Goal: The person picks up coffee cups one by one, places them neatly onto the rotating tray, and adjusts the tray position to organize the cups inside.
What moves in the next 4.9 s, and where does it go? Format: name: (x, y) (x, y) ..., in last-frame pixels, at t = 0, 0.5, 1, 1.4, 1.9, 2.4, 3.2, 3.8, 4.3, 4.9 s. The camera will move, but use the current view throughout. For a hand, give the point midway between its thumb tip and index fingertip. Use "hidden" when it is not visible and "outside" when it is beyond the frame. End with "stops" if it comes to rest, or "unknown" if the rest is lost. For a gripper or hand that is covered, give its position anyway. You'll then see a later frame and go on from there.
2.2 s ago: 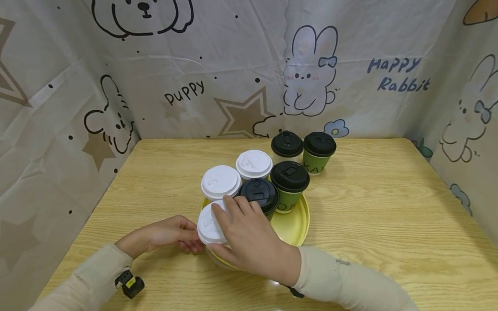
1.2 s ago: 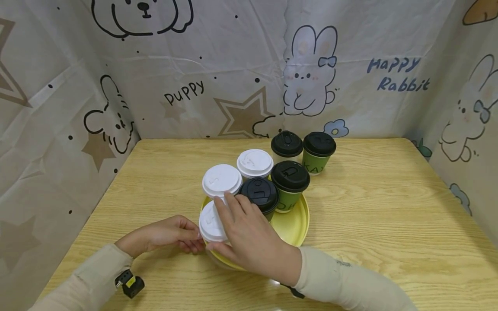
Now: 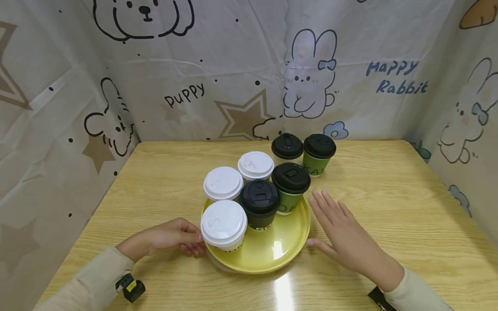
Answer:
white cup with white lid: (224, 225) (224, 225) (218, 216) (216, 210) stops
paper cup with white lid: (223, 184) (224, 184) (230, 177) (235, 173) stops
paper cup with stained white lid: (256, 167) (256, 166) (266, 168) (274, 170) stops
green cup with black lid: (290, 187) (290, 188) (295, 195) (297, 202) stops
left hand: (201, 239) (201, 239) (199, 224) (199, 213) (196, 233) (203, 243) stops

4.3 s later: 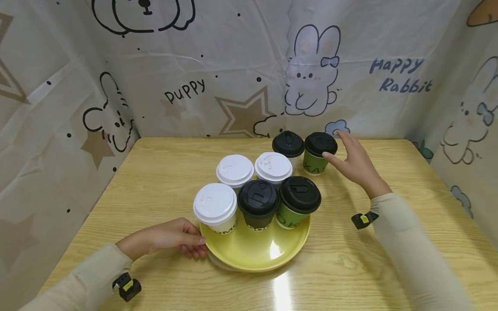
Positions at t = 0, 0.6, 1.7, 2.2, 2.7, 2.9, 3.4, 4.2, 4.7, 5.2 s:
green cup with black lid: (319, 152) (317, 153) (339, 155) (357, 175) (331, 212) (300, 226) (250, 236) (239, 238) stops
right hand: (322, 143) (311, 140) (333, 142) (348, 160) (317, 203) (287, 218) (239, 232) (228, 237) stops

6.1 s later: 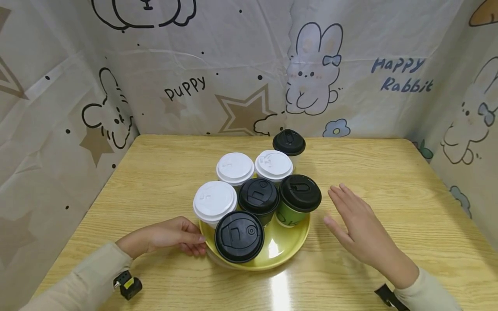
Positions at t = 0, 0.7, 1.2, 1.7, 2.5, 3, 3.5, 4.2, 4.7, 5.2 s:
white cup with white lid: (215, 203) (215, 203) (215, 198) (219, 183) (219, 182) (219, 182) (221, 179) stops
green cup with black lid: (239, 236) (239, 236) (232, 234) (219, 224) (218, 222) (218, 221) (216, 219) (214, 215) stops
paper cup with white lid: (235, 169) (235, 169) (240, 167) (253, 164) (253, 164) (253, 163) (256, 163) stops
paper cup with stained white lid: (274, 166) (274, 166) (279, 168) (289, 176) (288, 176) (289, 177) (291, 179) (293, 183) stops
green cup with black lid: (299, 200) (299, 200) (300, 205) (297, 217) (296, 217) (295, 218) (294, 221) (291, 225) stops
left hand: (202, 240) (202, 240) (198, 234) (197, 216) (205, 248) (209, 250) (206, 246) (203, 239) stops
right hand: (317, 202) (302, 218) (303, 226) (304, 246) (309, 227) (305, 226) (304, 231) (309, 223) (320, 169) (297, 133)

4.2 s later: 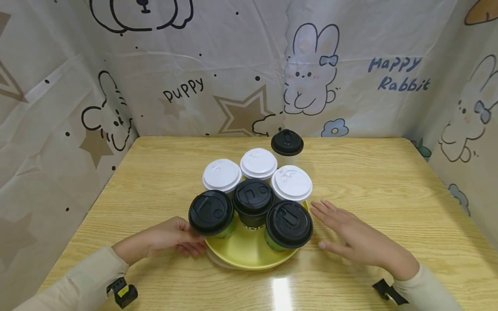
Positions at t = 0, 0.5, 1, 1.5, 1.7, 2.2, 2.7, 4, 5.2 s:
white cup with black lid: (287, 148) (287, 148) (287, 148) (287, 148) (287, 147) (286, 147) (289, 145) (347, 204) (252, 243)
right hand: (307, 222) (317, 169) (295, 133) (283, 135) (281, 136) (279, 138) (283, 137) (338, 191) (244, 237)

